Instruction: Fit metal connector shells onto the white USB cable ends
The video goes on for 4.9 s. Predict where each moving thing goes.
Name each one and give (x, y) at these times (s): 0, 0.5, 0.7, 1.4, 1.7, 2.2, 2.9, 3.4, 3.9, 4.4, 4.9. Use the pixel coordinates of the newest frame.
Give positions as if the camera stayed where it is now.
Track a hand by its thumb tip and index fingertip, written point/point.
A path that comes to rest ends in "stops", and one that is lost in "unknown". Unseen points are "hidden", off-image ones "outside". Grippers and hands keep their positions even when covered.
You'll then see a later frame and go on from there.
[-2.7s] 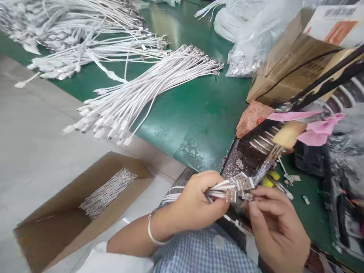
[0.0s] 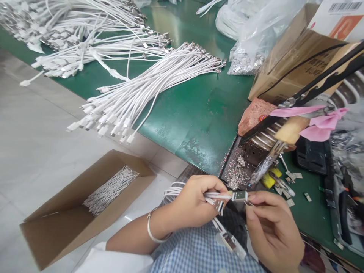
left hand: (229, 197)/(225, 203) (232, 189)/(230, 196) (235, 187)/(232, 196) (236, 189)/(233, 197) (236, 189)/(233, 197) (234, 190)/(233, 198) stops
right hand: (250, 211)/(248, 213) (250, 204)/(251, 205) (250, 202)/(252, 203) (253, 203)/(253, 208) (252, 203)/(251, 205) (252, 204)/(251, 207) (253, 206)/(255, 211) (251, 205)/(254, 210) (252, 207)/(253, 212) (250, 201)/(250, 205) (250, 202)/(252, 209)

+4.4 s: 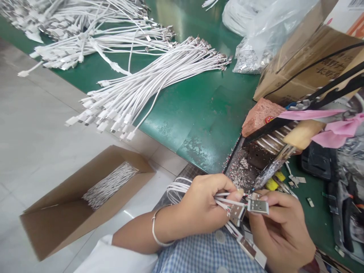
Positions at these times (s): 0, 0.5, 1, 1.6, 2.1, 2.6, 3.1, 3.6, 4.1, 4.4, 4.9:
left hand: (240, 194)/(236, 203) (238, 195)/(235, 203) (238, 194)/(235, 203) (239, 192)/(235, 202) (238, 191)/(233, 201) (237, 193)/(232, 203) (237, 197)/(232, 205) (236, 201)/(230, 207) (237, 199)/(234, 205) (239, 197)/(235, 204) (239, 195)/(235, 206)

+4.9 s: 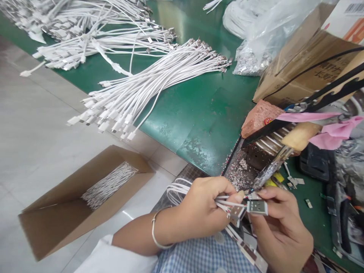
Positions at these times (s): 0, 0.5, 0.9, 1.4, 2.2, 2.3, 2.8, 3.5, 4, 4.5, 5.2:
bundle of white USB cables: (222, 204) (218, 204) (216, 209) (221, 225) (221, 220) (221, 219) (221, 210) (222, 207) (222, 208) (220, 210) (220, 211)
left hand: (238, 196)/(234, 206) (232, 197)/(229, 206) (235, 204)/(227, 212) (237, 224)/(231, 229) (238, 213)/(228, 224) (237, 212)/(228, 222) (237, 202)/(228, 214) (237, 198)/(231, 209) (240, 199)/(231, 211) (236, 201)/(229, 213) (236, 203)/(221, 219)
right hand: (251, 206)/(251, 208) (247, 209)/(246, 212) (253, 221)/(253, 228) unknown

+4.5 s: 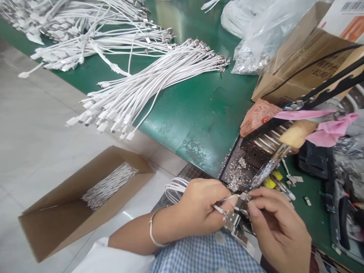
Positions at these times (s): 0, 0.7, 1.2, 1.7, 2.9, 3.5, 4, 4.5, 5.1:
bundle of white USB cables: (219, 209) (220, 209) (220, 212) (222, 227) (220, 219) (222, 204) (226, 199) (226, 200) (227, 202)
left hand: (235, 199)/(228, 212) (235, 201)/(220, 218) (236, 205)/(215, 218) (231, 230)/(225, 231) (230, 213)/(237, 220) (229, 201)/(235, 209) (230, 197)/(237, 203) (233, 195)/(240, 204) (234, 197)/(241, 205)
right hand: (253, 204)/(250, 208) (264, 225)/(263, 231) (261, 227)/(261, 229) unknown

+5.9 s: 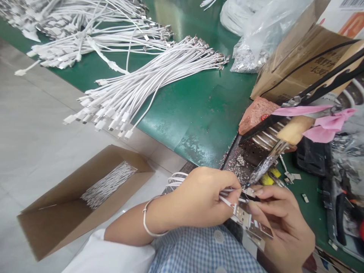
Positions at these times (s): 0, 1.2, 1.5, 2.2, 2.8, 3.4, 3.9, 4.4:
bundle of white USB cables: (224, 199) (224, 202) (222, 206) (219, 214) (222, 212) (224, 208) stops
left hand: (229, 194)/(237, 202) (226, 197)/(233, 203) (226, 199)/(231, 207) (231, 206)/(236, 214) (232, 204)/(237, 209) (234, 198)/(239, 205) (234, 198)/(238, 205) (231, 199)/(235, 207)
right hand: (250, 205)/(253, 209) (248, 204)/(249, 206) (248, 208)/(248, 212) (254, 219)/(257, 229) (249, 205)/(248, 210) (252, 199)/(252, 201) (251, 199)/(251, 201) (250, 203)/(249, 207)

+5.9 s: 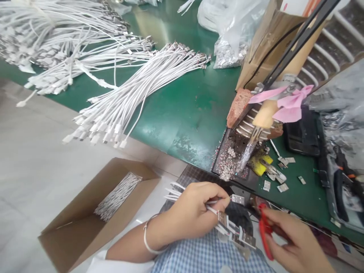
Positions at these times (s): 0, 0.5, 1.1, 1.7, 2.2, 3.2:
bundle of white USB cables: (213, 212) (213, 211) (212, 211) (208, 226) (202, 233) (206, 229)
red-handled wire cutters: (263, 224) (239, 213) (237, 210) (237, 224) (231, 224) (235, 225)
left hand: (223, 202)/(228, 209) (224, 200)/(227, 207) (222, 201)/(224, 208) (229, 213)/(224, 222) (221, 217)/(223, 219) (221, 220)/(223, 226)
right hand: (261, 234)/(255, 217) (240, 232)/(241, 210) (236, 224)/(237, 208) (232, 235)/(235, 229) (222, 226)/(223, 223) (236, 229)/(233, 228)

